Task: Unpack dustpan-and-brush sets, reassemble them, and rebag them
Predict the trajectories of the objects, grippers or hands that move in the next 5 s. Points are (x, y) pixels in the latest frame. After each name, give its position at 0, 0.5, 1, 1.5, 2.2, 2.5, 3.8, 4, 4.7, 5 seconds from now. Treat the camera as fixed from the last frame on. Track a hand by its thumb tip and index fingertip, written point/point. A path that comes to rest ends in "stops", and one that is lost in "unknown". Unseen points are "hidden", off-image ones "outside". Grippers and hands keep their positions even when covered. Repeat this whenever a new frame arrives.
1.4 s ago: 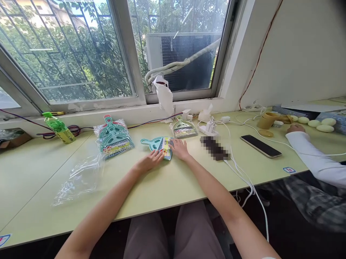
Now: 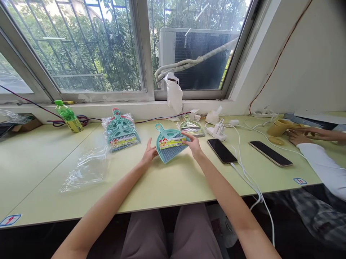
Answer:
teal dustpan and brush set with yellow label: (170, 142) (166, 144) (163, 143) (165, 144) (165, 145) (165, 145) stops
left hand: (158, 147)/(152, 138) (158, 143)/(161, 143) (157, 143)/(158, 141) (161, 152)/(159, 141) (161, 153)/(159, 141) (161, 153)/(159, 142) (161, 155)/(160, 146) stops
right hand: (181, 141)/(181, 133) (177, 143)/(178, 131) (176, 143)/(177, 133) (177, 143)/(177, 136) (176, 145)/(177, 137) (176, 146)/(177, 137) stops

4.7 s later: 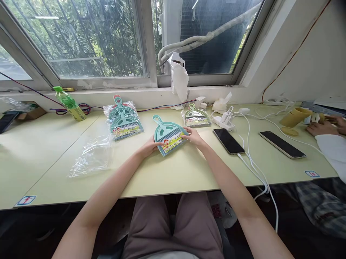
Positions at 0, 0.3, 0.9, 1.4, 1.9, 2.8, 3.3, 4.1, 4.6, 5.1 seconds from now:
teal dustpan and brush set with yellow label: (169, 137) (169, 137) (170, 136) (169, 136) (170, 136) (169, 137) (170, 136) (170, 135) (163, 129) (165, 130)
left hand: (165, 144)/(165, 135) (165, 145)/(165, 134) (162, 145)/(164, 134) (161, 144)/(164, 135) (164, 145)/(166, 135) (165, 147)/(166, 132) (164, 147)/(166, 135) (165, 148)/(165, 131) (160, 142)/(157, 129) (162, 144)/(160, 130)
right hand: (180, 137)/(181, 128) (180, 137)/(180, 128) (181, 138)/(180, 129) (181, 138)/(180, 129) (181, 138)/(180, 129) (181, 138)/(179, 130) (181, 138)/(180, 129) (180, 137)/(181, 129) (172, 133)/(171, 135) (173, 135)/(173, 136)

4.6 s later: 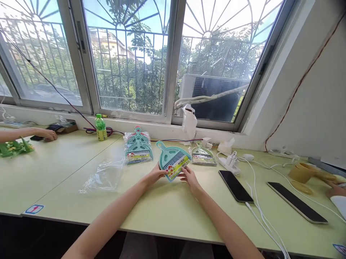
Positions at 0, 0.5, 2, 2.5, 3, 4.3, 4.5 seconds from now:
teal dustpan and brush set with yellow label: (174, 160) (176, 161) (178, 160) (176, 163) (178, 162) (187, 157) (186, 161)
clear plastic bag: (104, 176) (104, 176) (104, 176) (104, 176) (110, 178) (164, 158) (165, 157)
left hand: (170, 173)/(169, 159) (171, 174)/(171, 161) (175, 176)/(173, 163) (132, 157)/(132, 153) (110, 180)/(111, 177) (165, 164)/(167, 166) (164, 160)/(164, 161)
right hand: (181, 165)/(179, 167) (182, 168)/(182, 169) (181, 170)/(184, 168) (182, 169)/(183, 166) (183, 168)/(185, 166) (191, 165)/(194, 164) (191, 167)/(192, 165)

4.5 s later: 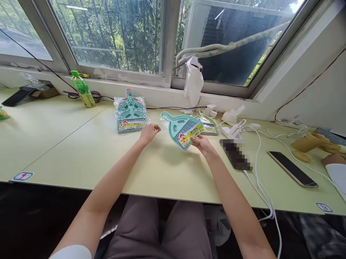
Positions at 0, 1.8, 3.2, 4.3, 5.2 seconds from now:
teal dustpan and brush set with yellow label: (184, 130) (180, 128) (185, 125) (190, 123) (184, 129)
clear plastic bag: (161, 126) (159, 110) (183, 119) (187, 119) (183, 126)
left hand: (159, 129)/(159, 131) (149, 115)/(126, 114) (183, 140)/(183, 134) (177, 132)/(179, 133) (180, 137)/(175, 132)
right hand: (189, 137)/(190, 135) (186, 136)/(187, 133) (187, 136)/(190, 136) (188, 136)/(191, 134) (196, 132)/(197, 134)

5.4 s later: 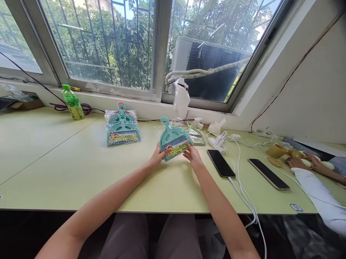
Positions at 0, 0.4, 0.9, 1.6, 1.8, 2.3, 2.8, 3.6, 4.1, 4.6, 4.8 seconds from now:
right hand: (186, 143)/(186, 145) (180, 145)/(183, 142) (179, 145)/(183, 144) (183, 146)/(185, 145) (181, 146)/(184, 145) (180, 146)/(184, 145) (182, 145)/(185, 144) (182, 146)/(182, 145) (175, 148)/(178, 145) stops

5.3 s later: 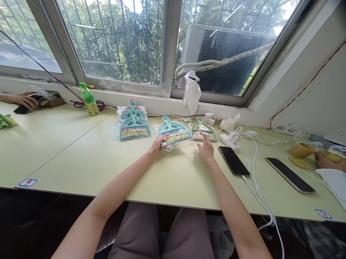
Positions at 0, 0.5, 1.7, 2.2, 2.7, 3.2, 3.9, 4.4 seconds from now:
teal dustpan and brush set with yellow label: (174, 132) (175, 136) (180, 138) (183, 136) (180, 134) (181, 134) (179, 133) (198, 135)
clear plastic bag: (174, 132) (175, 136) (180, 138) (183, 136) (180, 134) (181, 134) (179, 133) (198, 135)
left hand: (167, 140)/(166, 136) (168, 142)/(170, 141) (174, 147)/(176, 143) (180, 152)/(172, 129) (167, 140)/(166, 128) (172, 140)/(166, 128) (166, 138)/(165, 128) (169, 137)/(168, 132)
right hand: (197, 142)/(197, 133) (192, 139)/(188, 138) (191, 140)/(191, 141) (194, 139)/(193, 139) (189, 140)/(190, 139) (185, 144)/(189, 139) (186, 142)/(188, 138) (201, 143)/(204, 141)

